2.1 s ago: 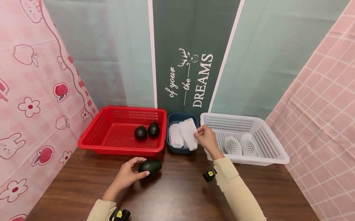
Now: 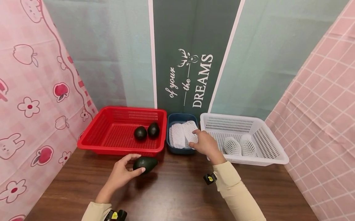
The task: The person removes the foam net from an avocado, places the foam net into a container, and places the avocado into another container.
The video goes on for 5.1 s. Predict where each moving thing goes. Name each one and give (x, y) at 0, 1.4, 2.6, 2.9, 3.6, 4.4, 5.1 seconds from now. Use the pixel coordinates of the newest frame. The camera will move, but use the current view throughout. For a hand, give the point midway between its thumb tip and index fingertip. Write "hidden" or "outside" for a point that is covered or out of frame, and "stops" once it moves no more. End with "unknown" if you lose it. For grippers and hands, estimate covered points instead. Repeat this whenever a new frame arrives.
dark green avocado: (145, 164) (145, 142) (128, 132) stops
left hand: (145, 165) (145, 142) (150, 142) (158, 143) (174, 148) (188, 153) (198, 160)
right hand: (195, 139) (177, 144) (177, 147) (182, 147) (194, 148) (212, 146) (225, 145)

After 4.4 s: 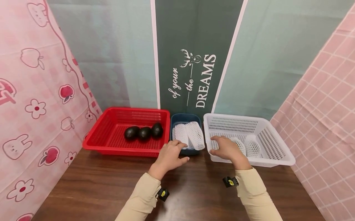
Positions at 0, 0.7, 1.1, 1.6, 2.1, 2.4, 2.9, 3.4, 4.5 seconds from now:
dark green avocado: (239, 147) (239, 147) (239, 147) (236, 147) (235, 147) (235, 146) (236, 142) (234, 138) (221, 137)
white foam net: (239, 144) (239, 144) (239, 144) (234, 145) (233, 145) (233, 145) (234, 140) (234, 137) (221, 135)
left hand: (191, 153) (201, 161) (202, 164) (201, 166) (199, 166) (199, 166) (195, 160) (195, 157) (177, 156)
right hand: (215, 146) (229, 146) (235, 146) (235, 147) (234, 149) (234, 149) (234, 141) (232, 139) (220, 141)

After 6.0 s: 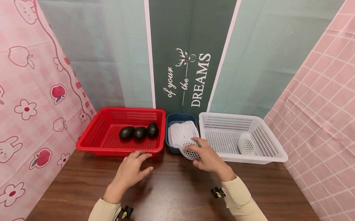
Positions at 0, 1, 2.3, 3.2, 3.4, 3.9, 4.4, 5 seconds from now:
dark green avocado: (191, 150) (181, 162) (179, 165) (180, 164) stops
white foam net: (190, 150) (179, 162) (178, 164) (181, 164) stops
left hand: (153, 164) (149, 170) (150, 169) (168, 168) (168, 166) (169, 163) (174, 166) (176, 165)
right hand: (194, 157) (184, 169) (183, 168) (193, 166) (195, 166) (197, 165) stops

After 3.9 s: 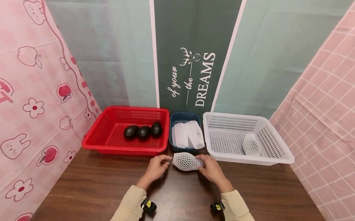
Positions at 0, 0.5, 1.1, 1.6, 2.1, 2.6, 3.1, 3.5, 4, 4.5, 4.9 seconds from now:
left hand: (172, 163) (178, 165) (180, 165) (181, 167) (182, 168) (181, 168) (179, 167) (179, 166) (179, 167) (181, 169) (182, 169)

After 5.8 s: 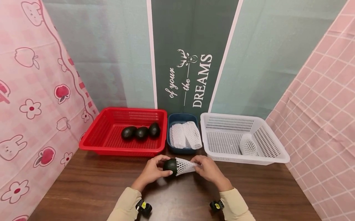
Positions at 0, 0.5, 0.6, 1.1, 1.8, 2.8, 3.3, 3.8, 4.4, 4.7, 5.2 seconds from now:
dark green avocado: (174, 166) (166, 166) (165, 166) (163, 167) (152, 167) (138, 167) (135, 167) (135, 167) (135, 166) (134, 160) (135, 147)
white foam net: (185, 166) (191, 166) (192, 166) (190, 166) (188, 151) (185, 131) (185, 129) (182, 129) stops
left hand: (174, 168) (165, 168) (164, 168) (163, 169) (150, 170) (136, 170) (133, 170) (133, 169) (133, 168) (132, 162) (132, 148)
right hand: (197, 167) (204, 166) (205, 166) (203, 167) (200, 153) (194, 130) (195, 126) (196, 127) (194, 134) (187, 135) (174, 139)

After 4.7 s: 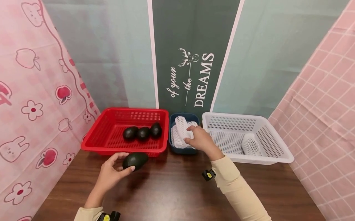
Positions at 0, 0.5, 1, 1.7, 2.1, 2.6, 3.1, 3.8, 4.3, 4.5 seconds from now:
dark green avocado: (135, 161) (137, 148) (143, 140) (141, 143) stops
left hand: (133, 163) (134, 149) (141, 142) (143, 142) (148, 144) (163, 151) (171, 155) (178, 156) (184, 158) (185, 158)
right hand: (189, 135) (176, 139) (169, 143) (168, 146) (171, 147) (183, 148) (194, 150) (207, 145) (219, 144) (224, 145)

